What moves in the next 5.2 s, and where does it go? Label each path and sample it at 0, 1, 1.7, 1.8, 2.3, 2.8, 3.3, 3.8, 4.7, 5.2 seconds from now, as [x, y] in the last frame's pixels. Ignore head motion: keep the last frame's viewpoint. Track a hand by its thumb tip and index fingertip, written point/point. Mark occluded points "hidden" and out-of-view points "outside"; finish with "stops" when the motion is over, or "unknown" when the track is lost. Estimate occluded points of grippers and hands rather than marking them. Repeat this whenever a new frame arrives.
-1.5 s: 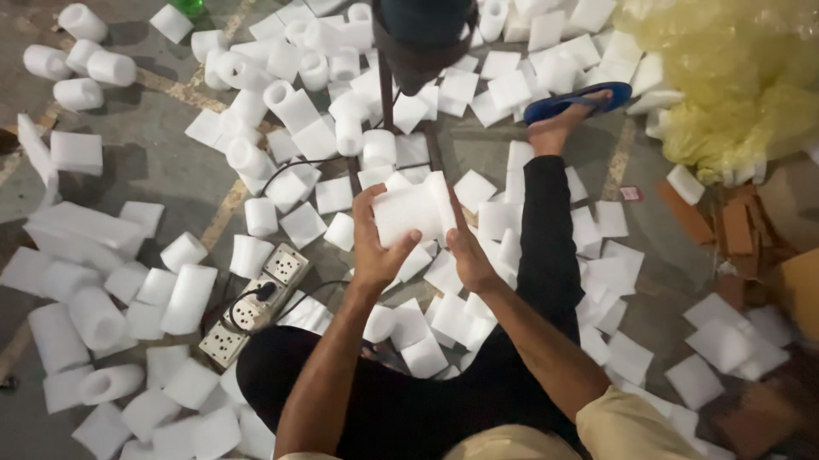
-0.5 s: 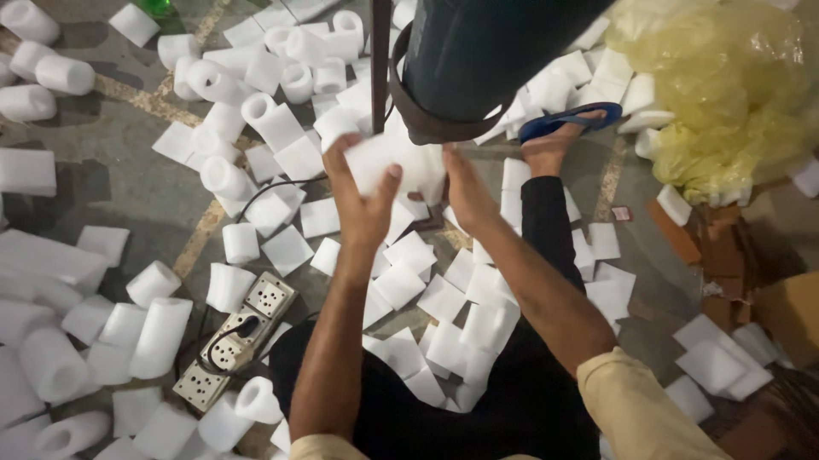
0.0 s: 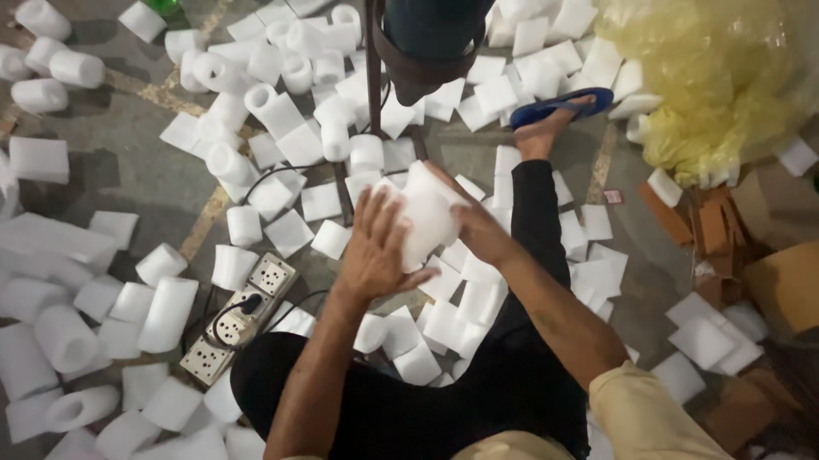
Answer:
white foam tube: [416, 225] [387, 169] [402, 187] [417, 211] hidden hidden hidden hidden hidden hidden
white foam square: [438, 195] [436, 163] [432, 167] [445, 191] hidden hidden hidden hidden hidden hidden
white foam tube: [370, 333] [370, 333] [370, 333] [370, 333] [370, 333] [369, 319] [425, 222] [385, 215] [302, 87] [374, 201]
white foam square: hidden hidden hidden hidden hidden [427, 282] [473, 223] [430, 216] [396, 128] [422, 192]
left hand: [438, 268]/[412, 211] [394, 175]/[362, 143] [417, 199]/[380, 167] [430, 230]/[400, 189] [393, 273]/[384, 246] [373, 341]/[389, 327] [416, 234]/[396, 204] [407, 230]/[369, 187] [349, 110]/[313, 89] [408, 238]/[371, 191]
right hand: [460, 196]/[431, 169] [456, 157]/[427, 156] [434, 204]/[432, 178] [442, 221]/[439, 198] [564, 160]/[562, 152] [423, 297]/[419, 265] [459, 236]/[475, 204] [441, 208]/[425, 184] [411, 110]/[390, 109] [450, 195]/[413, 196]

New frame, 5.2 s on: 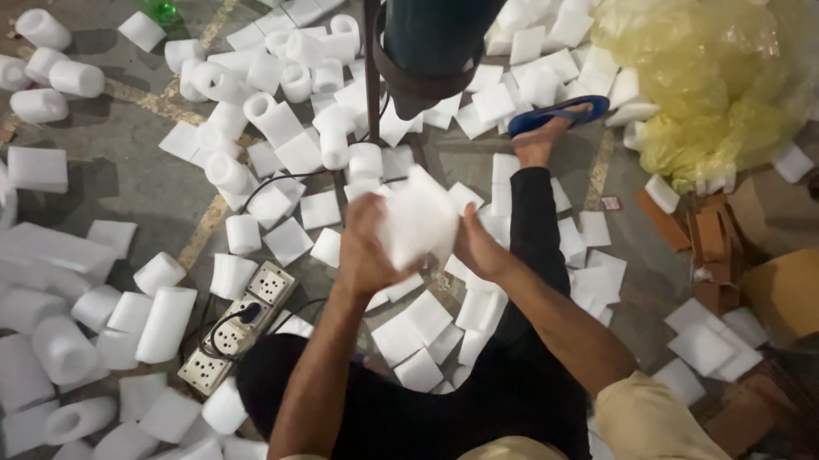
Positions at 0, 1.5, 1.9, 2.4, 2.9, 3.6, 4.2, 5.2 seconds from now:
white foam tube: [407, 226] [372, 147] [422, 238] hidden hidden hidden hidden hidden
white foam square: [436, 204] [415, 151] [442, 222] hidden hidden hidden hidden hidden
white foam tube: [328, 247] [328, 247] [328, 247] [328, 247] [335, 254] [407, 236] [368, 186] [391, 218]
white foam square: hidden hidden hidden hidden [415, 326] [443, 226] [413, 171] [418, 198]
left hand: [427, 253]/[391, 208] [390, 162]/[358, 136] [421, 258]/[407, 225] [327, 256]/[313, 235] [351, 271]/[317, 243] [419, 254]/[386, 192] [376, 186]/[346, 159] [405, 239]/[373, 202]
right hand: [466, 208]/[427, 208] [430, 161]/[417, 173] [445, 243]/[444, 229] [447, 258]/[451, 246] [416, 352]/[411, 308] [447, 244]/[445, 194] [433, 175]/[413, 181] [445, 208]/[411, 204]

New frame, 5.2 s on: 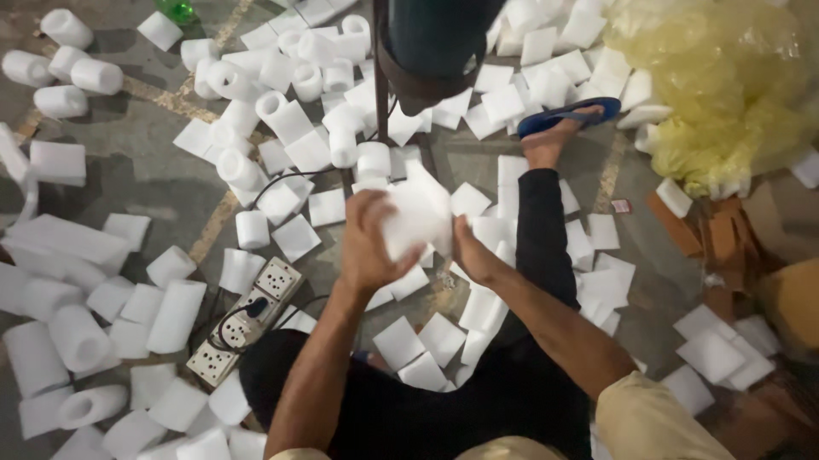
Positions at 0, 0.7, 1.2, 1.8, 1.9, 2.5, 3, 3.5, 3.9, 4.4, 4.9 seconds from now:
white foam tube: [407, 222] [391, 201] [349, 125] [445, 249] [470, 295] hidden hidden hidden hidden hidden hidden
white foam square: [433, 202] [428, 194] [409, 134] [469, 234] [486, 268] hidden hidden hidden hidden hidden hidden
white foam tube: hidden hidden hidden hidden hidden outside outside [348, 441] [411, 284] hidden hidden
bunch of white foam tubes: hidden hidden hidden hidden hidden outside outside [299, 408] [397, 262] [447, 286] [424, 282]
left hand: [421, 242]/[390, 207] [401, 214]/[368, 178] [358, 126]/[333, 107] [449, 253]/[432, 224] [446, 290]/[431, 258] outside outside [345, 453]/[316, 446] [431, 319]/[395, 287] [337, 381]/[313, 353] [384, 362]/[362, 338]
right hand: [459, 212]/[426, 207] [444, 207]/[426, 187] [429, 119]/[403, 119] [468, 248]/[464, 235] [497, 264]/[496, 256] [479, 235]/[476, 229] [389, 328]/[363, 293] [376, 365]/[332, 362] [460, 262]/[443, 225] [415, 367]/[393, 341] [434, 320]/[428, 290]

